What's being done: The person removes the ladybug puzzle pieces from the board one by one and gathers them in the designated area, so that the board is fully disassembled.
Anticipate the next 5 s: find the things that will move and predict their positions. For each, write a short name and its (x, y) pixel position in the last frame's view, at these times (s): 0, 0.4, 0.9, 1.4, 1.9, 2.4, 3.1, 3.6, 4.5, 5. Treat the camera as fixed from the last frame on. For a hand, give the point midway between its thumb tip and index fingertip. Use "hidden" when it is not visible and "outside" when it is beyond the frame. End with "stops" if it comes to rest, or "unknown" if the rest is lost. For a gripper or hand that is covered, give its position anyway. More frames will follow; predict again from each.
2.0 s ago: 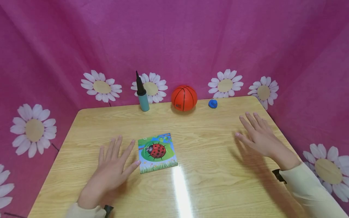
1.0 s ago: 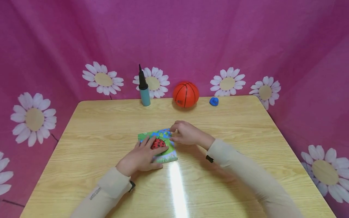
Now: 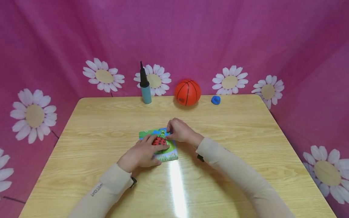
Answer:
blue and green corner puzzle piece: (166, 131) (169, 129) (208, 128) (230, 128) stops
blue and green edge puzzle piece with red tips: (156, 133) (156, 133) (156, 133) (156, 133) (156, 133) (156, 133) (155, 134) (155, 134) (159, 132) (200, 129)
right hand: (169, 133) (171, 129) (209, 127) (229, 127) (225, 125) (189, 125) (162, 135) (163, 135) (166, 131) (203, 128)

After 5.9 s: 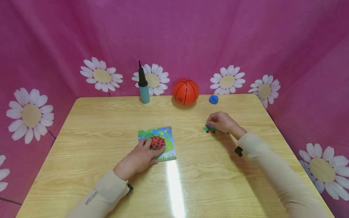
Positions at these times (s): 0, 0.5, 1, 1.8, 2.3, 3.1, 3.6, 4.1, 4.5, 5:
green corner puzzle piece with blue stripe: (143, 134) (143, 134) (143, 134) (144, 135) (150, 132) (193, 128) stops
right hand: (208, 123) (177, 125) (152, 134) (151, 134) (154, 131) (194, 126) (193, 127) (184, 131) (167, 140) (167, 140)

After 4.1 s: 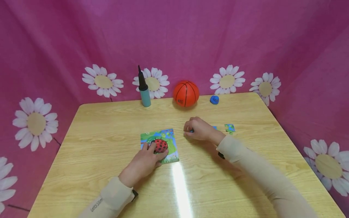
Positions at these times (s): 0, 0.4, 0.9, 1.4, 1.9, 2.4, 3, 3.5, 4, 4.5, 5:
red and light green edge puzzle piece: (171, 145) (171, 145) (168, 144) (169, 143) (202, 145) (233, 143) stops
right hand: (186, 132) (169, 142) (169, 142) (170, 142) (204, 143) (232, 141) (227, 137) (200, 132) (169, 140) (162, 145) (161, 143)

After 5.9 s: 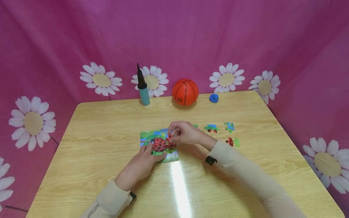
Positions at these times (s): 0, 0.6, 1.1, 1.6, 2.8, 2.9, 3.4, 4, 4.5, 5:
red black-spotted puzzle piece: (171, 142) (212, 144) (216, 144) stops
green puzzle piece with ladybug head: (146, 145) (146, 145) (146, 145) (146, 145) (146, 146) (146, 146) (146, 145) (160, 139) (191, 144) (196, 149)
right hand: (172, 137) (212, 141) (216, 140) (211, 139) (152, 144) (153, 146) (154, 145) (161, 138) (190, 142) (194, 147)

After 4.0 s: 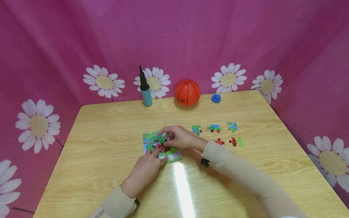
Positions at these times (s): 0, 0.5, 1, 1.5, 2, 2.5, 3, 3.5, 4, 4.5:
green puzzle piece with ladybug head: (163, 140) (194, 145) (200, 149) stops
light green and white corner puzzle piece: (176, 156) (176, 156) (176, 156) (176, 156) (176, 156) (173, 156) (174, 151) (195, 152) (239, 164) (245, 165)
left hand: (165, 158) (165, 157) (165, 157) (165, 157) (165, 157) (166, 157) (166, 157) (166, 159) (164, 159) (155, 143)
right hand: (164, 139) (193, 143) (197, 147) (192, 142) (171, 147) (172, 150) (173, 149) (195, 148) (235, 159) (241, 160)

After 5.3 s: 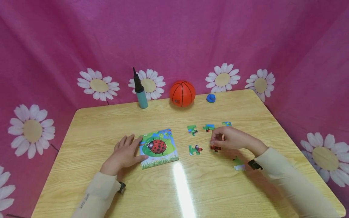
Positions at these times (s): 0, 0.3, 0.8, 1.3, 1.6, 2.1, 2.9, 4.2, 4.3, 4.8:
edge puzzle piece with grass pattern: (159, 160) (159, 160) (157, 162) (157, 161) (158, 160) (181, 156) (218, 168) hidden hidden hidden
right hand: (213, 143) (188, 140) (161, 152) (159, 154) (162, 156) (180, 152) (216, 165) (165, 151) (160, 153) (148, 156)

